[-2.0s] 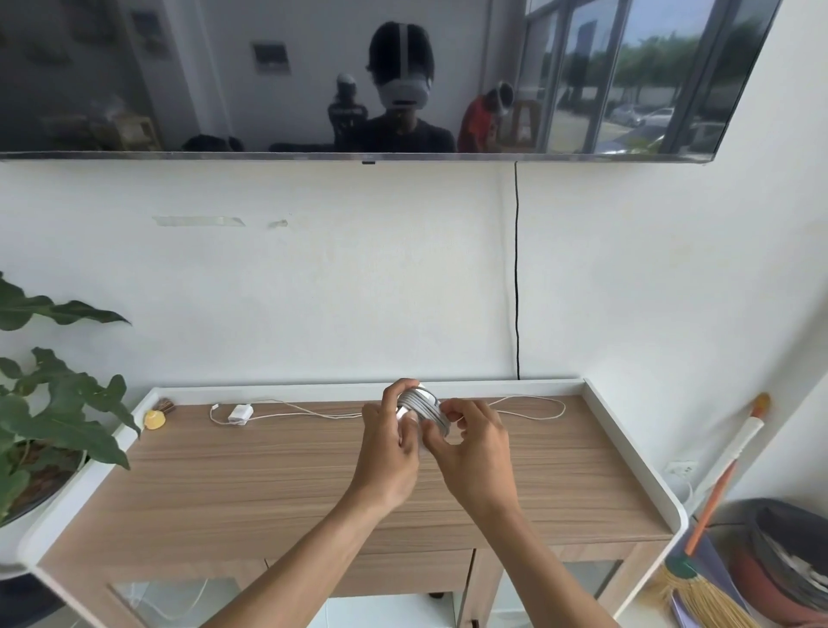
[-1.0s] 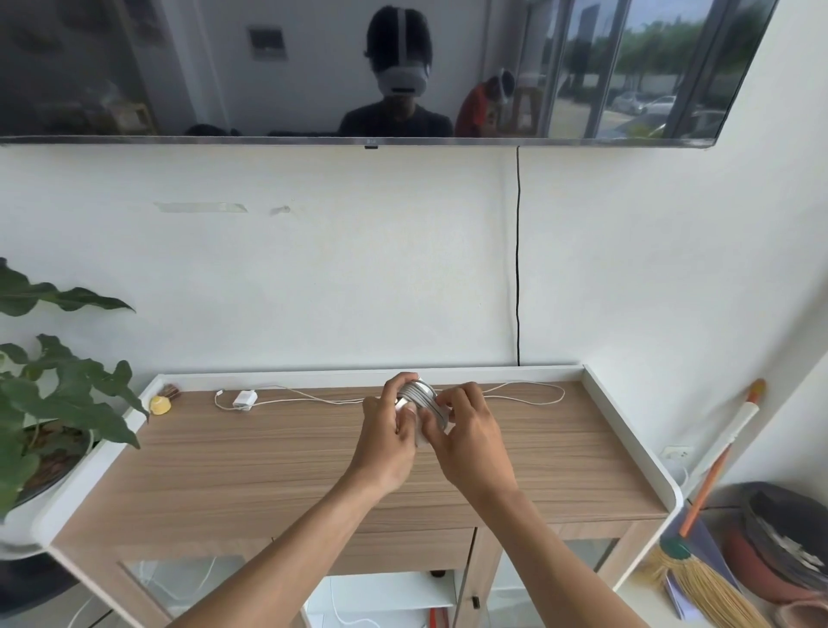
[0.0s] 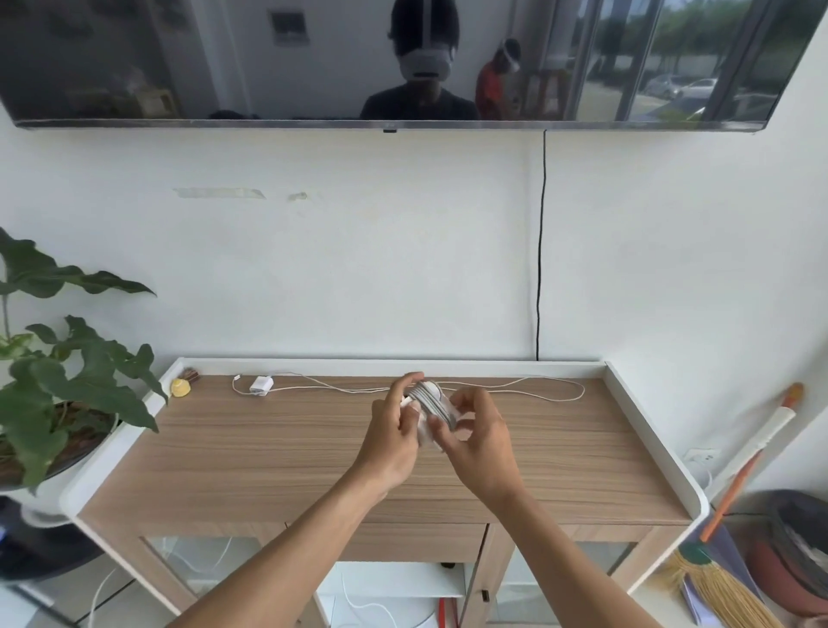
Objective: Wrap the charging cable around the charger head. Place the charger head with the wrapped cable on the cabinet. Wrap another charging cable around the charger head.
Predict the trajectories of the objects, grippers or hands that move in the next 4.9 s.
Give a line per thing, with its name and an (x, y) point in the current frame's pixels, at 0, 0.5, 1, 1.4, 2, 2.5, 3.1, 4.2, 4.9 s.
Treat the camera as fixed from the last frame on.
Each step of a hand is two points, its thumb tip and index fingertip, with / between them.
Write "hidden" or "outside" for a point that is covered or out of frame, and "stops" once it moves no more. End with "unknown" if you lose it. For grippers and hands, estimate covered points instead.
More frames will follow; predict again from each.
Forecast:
white charger with wrapped cable: (431, 407) (357, 394) (289, 424) (270, 455) (275, 470) stops
white plug charger with long cable: (261, 385) (261, 385) (261, 385) (261, 385) (261, 385) (261, 385) (261, 385) (279, 355) (361, 324)
left hand: (410, 399)/(428, 377) (342, 395)/(339, 386) (291, 445)/(271, 408) (265, 473)/(263, 438) (269, 486)/(267, 451) (277, 440)/(270, 417) (311, 396)/(315, 394) (285, 357)/(275, 347) (364, 316)/(362, 314)
right hand: (431, 419)/(447, 406) (362, 410)/(371, 381) (297, 439)/(299, 403) (277, 466)/(276, 437) (280, 479)/(283, 444) (286, 443)/(295, 420) (366, 384)/(365, 390) (312, 354)/(318, 346) (394, 299)/(392, 313)

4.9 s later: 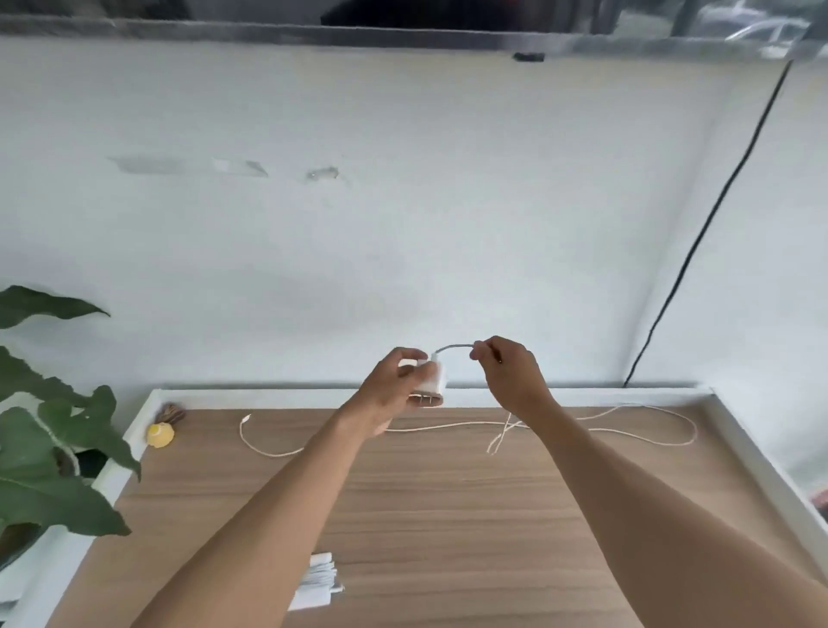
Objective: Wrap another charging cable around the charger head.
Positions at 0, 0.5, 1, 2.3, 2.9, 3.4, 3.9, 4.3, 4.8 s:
white plug charger with long cable: (430, 381) (577, 413) (670, 506) (510, 436) (537, 417) (548, 493) (525, 501) (493, 479) (510, 452)
left hand: (435, 371)/(427, 362) (578, 407)/(568, 381) (671, 494)/(654, 461) (521, 417)/(507, 396) (531, 397)/(525, 382) (560, 491)/(547, 455) (536, 501)/(513, 472) (497, 464)/(484, 450) (504, 429)/(511, 429)
right hand: (480, 344)/(475, 362) (596, 440)/(580, 462) (680, 559)/(675, 597) (545, 434)/(526, 442) (532, 459)/(541, 479) (565, 463)/(559, 484) (528, 440)/(527, 458) (509, 424)/(501, 433) (531, 435)/(533, 455)

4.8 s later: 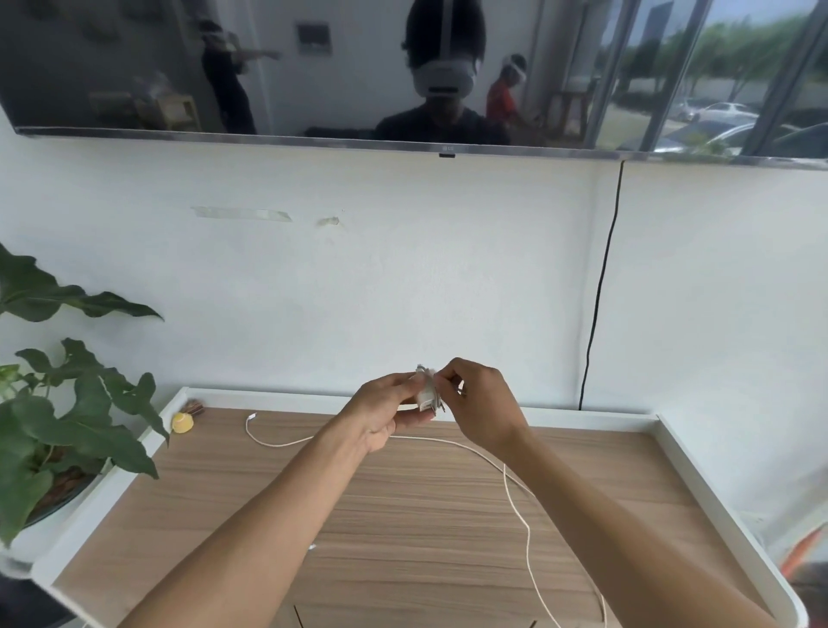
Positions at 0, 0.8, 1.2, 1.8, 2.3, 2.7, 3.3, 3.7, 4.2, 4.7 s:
white plug charger with long cable: (427, 391) (451, 395) (452, 391) (444, 372) (433, 389) (445, 390) (431, 374) (432, 386) (434, 392) (425, 397)
left hand: (426, 378)/(434, 383) (446, 387)/(457, 386) (437, 388)/(448, 381) (430, 370)/(434, 365) (437, 384)/(432, 376) (432, 394)/(438, 378) (417, 371)/(421, 373) (426, 383)/(424, 378) (436, 391)/(429, 383) (432, 393)/(431, 396)
right hand: (440, 378)/(441, 392) (470, 370)/(459, 379) (456, 367)/(450, 373) (434, 394)/(431, 406) (449, 398)/(452, 413) (448, 363)/(444, 373) (428, 396)/(422, 420) (426, 413)/(438, 439) (445, 403)/(456, 425) (437, 385)/(443, 400)

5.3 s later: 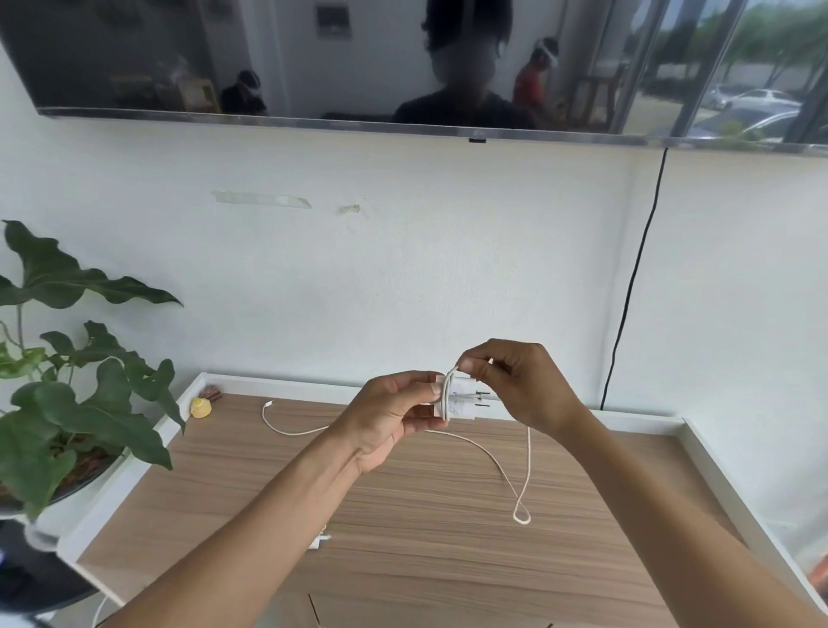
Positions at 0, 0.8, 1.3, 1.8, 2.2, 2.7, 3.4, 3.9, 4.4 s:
white plug charger with long cable: (457, 396) (443, 387) (457, 409) (458, 395) (459, 350) (444, 365) (451, 378) (456, 373) (443, 363)
left hand: (441, 390)/(453, 386) (428, 383)/(435, 386) (449, 405)/(449, 399) (446, 384)/(457, 393) (442, 347)/(452, 354) (430, 361)/(430, 359) (439, 368)/(449, 368) (441, 368)/(451, 376) (431, 358)/(434, 364)
right hand: (463, 362)/(457, 371) (443, 416)/(454, 444) (468, 388)/(472, 403) (465, 363)/(457, 377) (466, 373)/(471, 398) (467, 386)/(464, 399) (463, 345)/(458, 361) (467, 377)/(449, 393) (463, 377)/(468, 396)

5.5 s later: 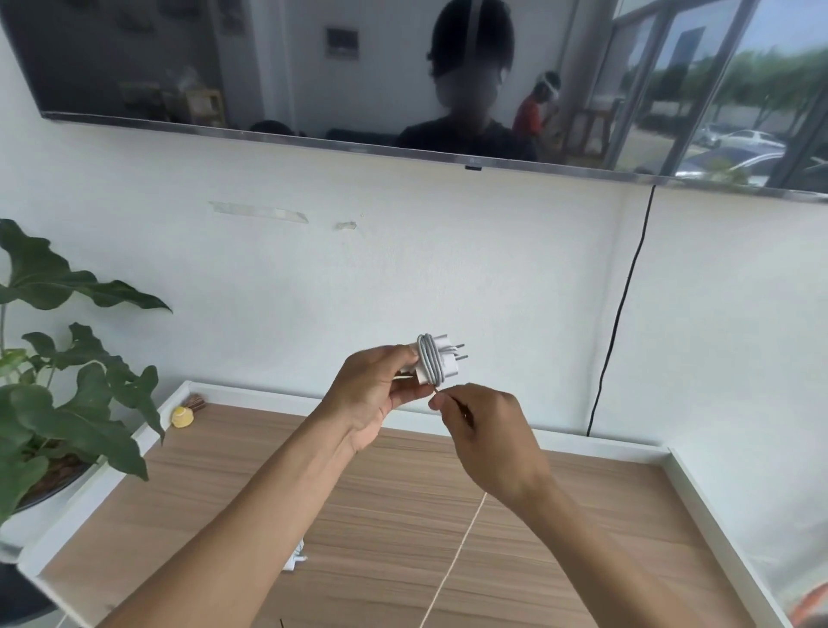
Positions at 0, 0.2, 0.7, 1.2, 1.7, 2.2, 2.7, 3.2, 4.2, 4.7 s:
white plug charger with long cable: (436, 359) (428, 367) (435, 409) (443, 381) (454, 413) (456, 420) (440, 391) (440, 420) (446, 394) (455, 420)
left hand: (418, 354)/(430, 362) (414, 359)/(420, 363) (424, 399)/(438, 400) (425, 373)/(438, 384) (440, 401)/(448, 405) (444, 407)/(463, 413) (423, 389)/(438, 395) (428, 412)/(431, 413) (430, 390)/(444, 401) (437, 415)/(439, 412)
right hand: (442, 398)/(432, 415) (452, 378)/(455, 399) (452, 373)/(454, 388) (454, 409)/(475, 445) (472, 402)/(472, 414) (477, 383)/(470, 396) (456, 421)/(467, 453) (455, 423)/(465, 442) (457, 428)/(473, 462) (476, 430)/(500, 453)

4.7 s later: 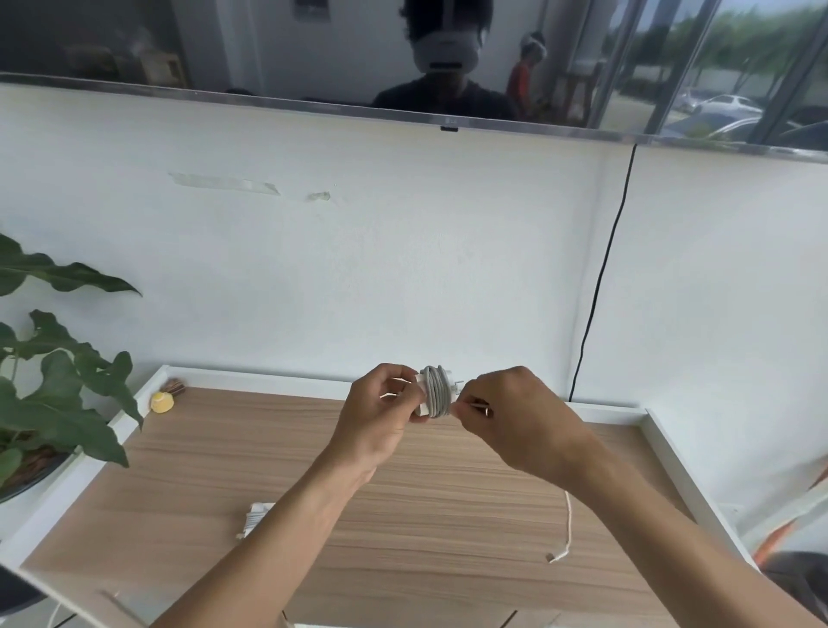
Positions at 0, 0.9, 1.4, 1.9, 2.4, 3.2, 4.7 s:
white plug charger with long cable: (436, 391) (442, 405) (421, 392) (447, 396) (435, 388) (444, 403) (484, 417)
left hand: (419, 388)/(421, 384) (424, 400)/(447, 401) (408, 398)/(424, 398) (442, 420)/(426, 365) (430, 416)/(436, 357) (447, 430)/(431, 367) (505, 441)/(489, 393)
right hand: (457, 400)/(482, 422) (453, 412)/(438, 425) (454, 446)/(450, 465) (469, 437)/(489, 468) (448, 429)/(439, 426) (465, 393)/(458, 391) (512, 427)/(511, 413)

